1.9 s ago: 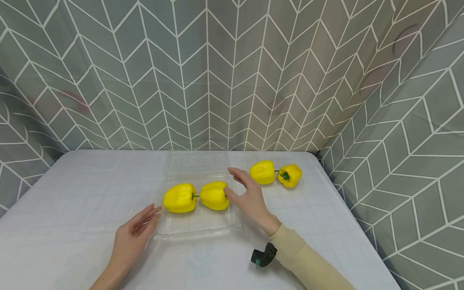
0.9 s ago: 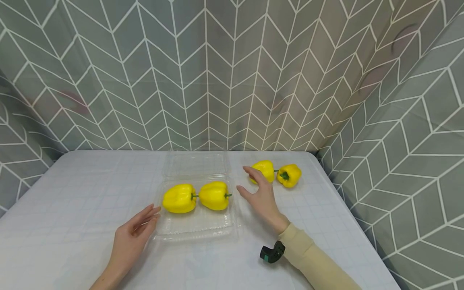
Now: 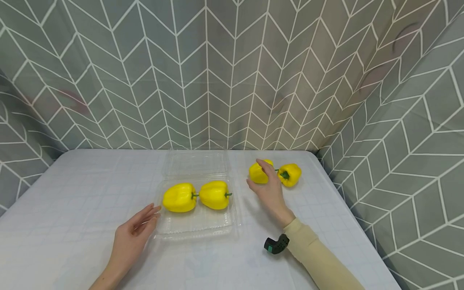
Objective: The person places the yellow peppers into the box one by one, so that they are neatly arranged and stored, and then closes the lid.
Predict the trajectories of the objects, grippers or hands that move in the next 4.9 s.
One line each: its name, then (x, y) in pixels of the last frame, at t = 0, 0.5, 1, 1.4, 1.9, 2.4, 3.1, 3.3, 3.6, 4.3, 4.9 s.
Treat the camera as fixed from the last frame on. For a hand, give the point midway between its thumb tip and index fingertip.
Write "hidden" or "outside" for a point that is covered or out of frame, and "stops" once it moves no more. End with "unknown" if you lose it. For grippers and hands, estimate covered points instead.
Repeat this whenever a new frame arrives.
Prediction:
right hand: (251, 171) (255, 168) (261, 167) (264, 167) (264, 168) (265, 169) (264, 170) stops

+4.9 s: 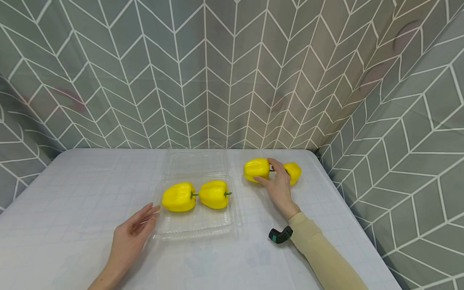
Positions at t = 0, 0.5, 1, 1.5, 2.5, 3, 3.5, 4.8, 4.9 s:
yellow bell pepper: (257, 170) (255, 169) (253, 168) (249, 168) (236, 173) (231, 176) (228, 178) (210, 190) (207, 191)
right hand: (260, 169) (259, 168) (257, 166) (252, 166) (239, 172) (235, 176) (233, 177) (214, 190) (210, 191)

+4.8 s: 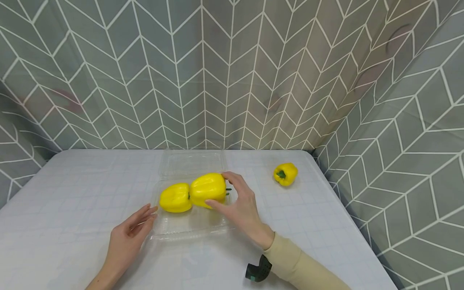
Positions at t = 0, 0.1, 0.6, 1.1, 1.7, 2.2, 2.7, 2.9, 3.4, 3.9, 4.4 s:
yellow bell pepper: (207, 190) (205, 191) (194, 199) (185, 209) (178, 214) (177, 215) (177, 215) (176, 215) (175, 218) stops
right hand: (211, 190) (208, 191) (197, 199) (187, 209) (180, 211) (179, 213) (179, 212) (179, 210) (177, 218) stops

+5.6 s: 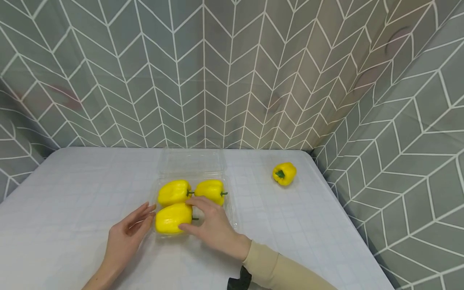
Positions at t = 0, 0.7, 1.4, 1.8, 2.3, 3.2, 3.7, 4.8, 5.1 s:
right hand: (179, 216) (186, 213) (207, 202) (223, 194) (247, 188) (269, 186) (275, 185) (291, 182) (294, 179)

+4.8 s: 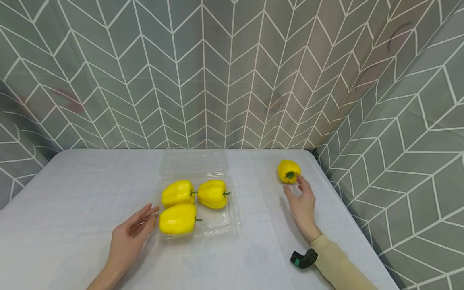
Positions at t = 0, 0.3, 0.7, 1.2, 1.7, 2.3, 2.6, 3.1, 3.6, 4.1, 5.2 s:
yellow bell pepper: (289, 172) (289, 171) (288, 170) (287, 169) (287, 169) (287, 169) (285, 170) (281, 173) (272, 177) (264, 178) (249, 183)
right hand: (293, 181) (296, 178) (295, 173) (294, 168) (293, 168) (293, 169) (292, 170) (286, 173) (279, 176) (270, 179) (255, 185)

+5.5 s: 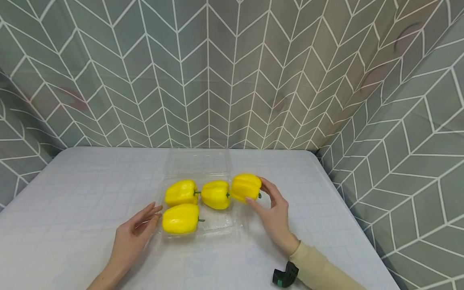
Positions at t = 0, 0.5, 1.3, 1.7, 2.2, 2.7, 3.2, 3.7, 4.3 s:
yellow bell pepper: (246, 188) (236, 197) (224, 211) (221, 212) (220, 213) (219, 215) (220, 216) (223, 218) (226, 218)
clear plastic box with hinged lid: (198, 205) (198, 205) (198, 205) (198, 205) (198, 205) (198, 205) (198, 205) (204, 206) (207, 207)
left hand: (153, 212) (154, 212) (156, 213) (157, 213) (157, 213) (157, 213) (157, 213) (159, 214) (164, 201)
right hand: (251, 189) (242, 198) (229, 211) (226, 212) (226, 212) (224, 215) (225, 215) (229, 214) (241, 196)

